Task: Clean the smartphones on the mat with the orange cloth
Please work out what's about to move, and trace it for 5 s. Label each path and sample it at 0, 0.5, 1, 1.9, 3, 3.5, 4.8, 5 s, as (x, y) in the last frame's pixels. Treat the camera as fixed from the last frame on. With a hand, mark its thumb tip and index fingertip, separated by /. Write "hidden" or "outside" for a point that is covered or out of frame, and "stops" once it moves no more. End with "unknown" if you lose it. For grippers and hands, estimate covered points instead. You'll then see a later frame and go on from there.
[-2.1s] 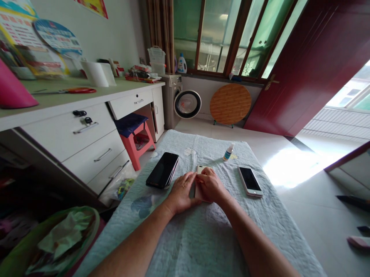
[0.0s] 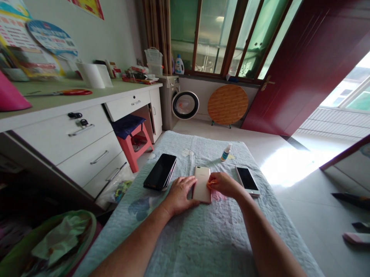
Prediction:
orange cloth: (210, 183) (211, 178) (212, 190) (211, 182) (204, 188) (202, 177) (202, 174) (202, 173)
right hand: (212, 185)/(209, 185) (212, 177)/(213, 184) (215, 192)/(217, 199) (212, 181)/(215, 188) (204, 189)/(205, 193) (202, 179)/(200, 178) (196, 178)/(191, 177) (202, 174)/(199, 175)

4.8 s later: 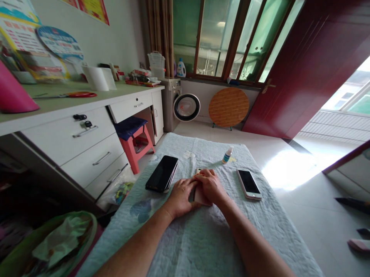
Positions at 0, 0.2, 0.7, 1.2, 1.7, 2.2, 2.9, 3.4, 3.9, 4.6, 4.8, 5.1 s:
orange cloth: (204, 176) (204, 176) (198, 179) (197, 168) (196, 177) (197, 168) (198, 169) (208, 170) (198, 169) (209, 171) (206, 172) (198, 178)
right hand: (197, 181)/(192, 179) (203, 176)/(201, 177) (199, 180)/(195, 183) (197, 169)/(195, 172) (197, 179)/(194, 183) (198, 169)/(196, 172) (198, 170)/(196, 173) (207, 169)/(207, 173) (198, 168)/(196, 171) (210, 170)/(209, 174) (206, 171)/(204, 175) (199, 177)/(197, 181)

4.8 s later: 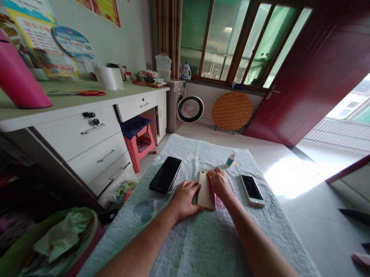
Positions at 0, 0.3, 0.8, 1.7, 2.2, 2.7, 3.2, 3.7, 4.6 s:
orange cloth: (209, 175) (202, 180) (211, 177) (210, 178) (207, 179) (213, 178) (205, 183) (213, 178) (207, 182)
right hand: (210, 174)/(207, 178) (202, 180)/(200, 183) (211, 175)/(209, 178) (211, 177)/(209, 180) (208, 178)/(205, 179) (214, 177)/(213, 179) (206, 183)/(205, 184) (214, 177)/(213, 179) (208, 182)/(207, 184)

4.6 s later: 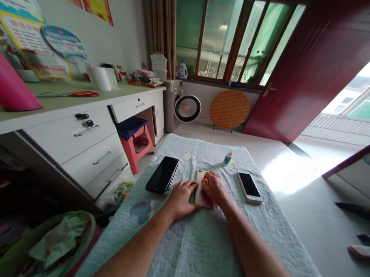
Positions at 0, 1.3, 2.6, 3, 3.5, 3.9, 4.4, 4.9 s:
orange cloth: (204, 181) (206, 179) (209, 174) (202, 176) (210, 173) (201, 171) (196, 176) (196, 198)
gold-backed smartphone: (202, 190) (202, 190) (203, 189) (202, 191) (204, 189) (203, 191) (201, 192) (203, 182)
left hand: (200, 209)/(200, 186) (200, 208)/(200, 185) (200, 208)/(201, 185) (201, 209)/(201, 186) (200, 209)/(200, 185) (203, 210)/(201, 186) (202, 208)/(197, 180) (201, 207)/(197, 177)
right hand: (205, 181)/(204, 182) (207, 179)/(206, 181) (210, 173)/(207, 174) (202, 176)/(200, 177) (211, 174)/(209, 175) (202, 170)/(200, 172) (197, 177)/(193, 177) (195, 200)/(192, 200)

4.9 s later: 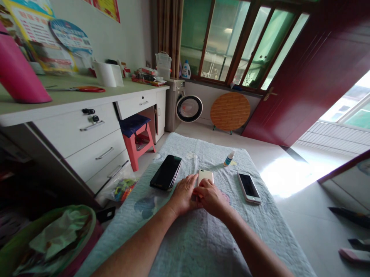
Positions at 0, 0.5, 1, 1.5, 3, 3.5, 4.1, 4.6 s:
orange cloth: (198, 196) (203, 187) (203, 184) (212, 178) (206, 187) (201, 203) (209, 208) (200, 207)
gold-backed smartphone: (205, 181) (203, 189) (203, 189) (205, 188) (204, 187) stops
left hand: (203, 205)/(199, 176) (203, 207)/(201, 183) (203, 206)/(200, 181) (203, 207)/(203, 183) (204, 207)/(202, 184) (196, 191)/(202, 184) (199, 196)/(203, 186) (199, 196)/(203, 186)
right hand: (197, 198)/(194, 198) (204, 187)/(200, 188) (203, 185)/(199, 185) (211, 179)/(208, 179) (206, 188)/(202, 190) (203, 203)/(197, 207) (213, 209)/(205, 213) (199, 208)/(196, 209)

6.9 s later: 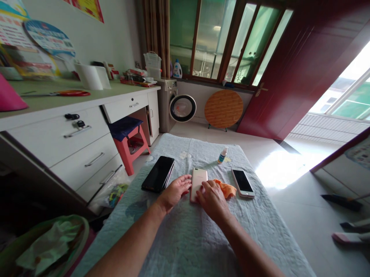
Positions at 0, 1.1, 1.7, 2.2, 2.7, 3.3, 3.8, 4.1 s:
gold-backed smartphone: (199, 185) (203, 181) (198, 182) (220, 173) (244, 177) (242, 178) stops
left hand: (191, 183)/(193, 177) (197, 184)/(196, 174) (195, 182)/(196, 175) (196, 184)/(196, 179) (197, 186)/(197, 180) stops
right hand: (199, 191)/(201, 191) (213, 187)/(206, 175) (196, 194)/(204, 174) (217, 181)/(228, 166) (240, 182)/(251, 179) (237, 182)/(247, 182) (237, 182)/(247, 178) (237, 182)/(248, 178)

